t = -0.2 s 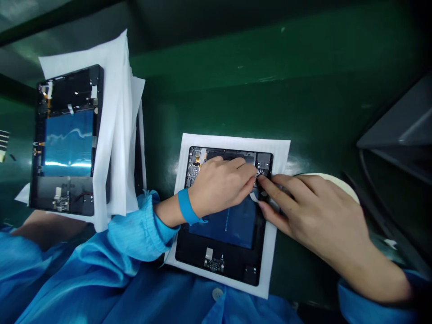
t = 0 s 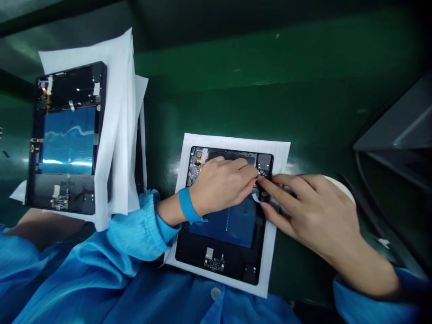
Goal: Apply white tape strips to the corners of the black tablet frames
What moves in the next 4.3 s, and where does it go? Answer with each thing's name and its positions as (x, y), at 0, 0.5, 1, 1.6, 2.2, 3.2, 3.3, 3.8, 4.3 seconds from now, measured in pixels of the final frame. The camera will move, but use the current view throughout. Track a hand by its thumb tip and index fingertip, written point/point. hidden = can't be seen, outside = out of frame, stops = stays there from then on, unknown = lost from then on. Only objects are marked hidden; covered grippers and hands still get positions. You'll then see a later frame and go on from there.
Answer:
small white tape strip: (256, 193) (261, 185) (261, 174) (261, 173) hidden (262, 176) stops
left hand: (255, 178)/(248, 180) (255, 178)/(248, 179) (254, 177)/(247, 180) (254, 176)/(247, 179) (255, 176)/(248, 178) (170, 205)/(172, 184) (171, 211)/(176, 189) (254, 185)/(254, 178) (255, 175)/(259, 173)
right hand: (263, 199)/(262, 181) (271, 192)/(270, 176) (271, 181)/(272, 170) (271, 179)/(271, 169) (266, 179)/(266, 174) (263, 202)/(262, 184) (263, 203)/(261, 185) (263, 204)/(263, 193) (267, 201)/(266, 192)

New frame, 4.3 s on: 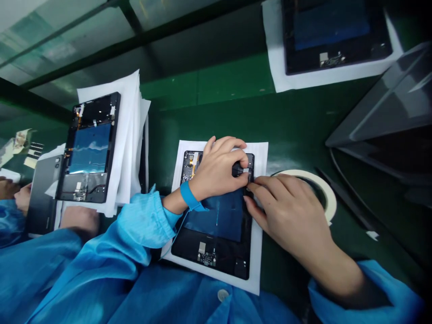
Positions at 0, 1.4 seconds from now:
left hand: (240, 174)/(242, 172) (273, 81)/(278, 73)

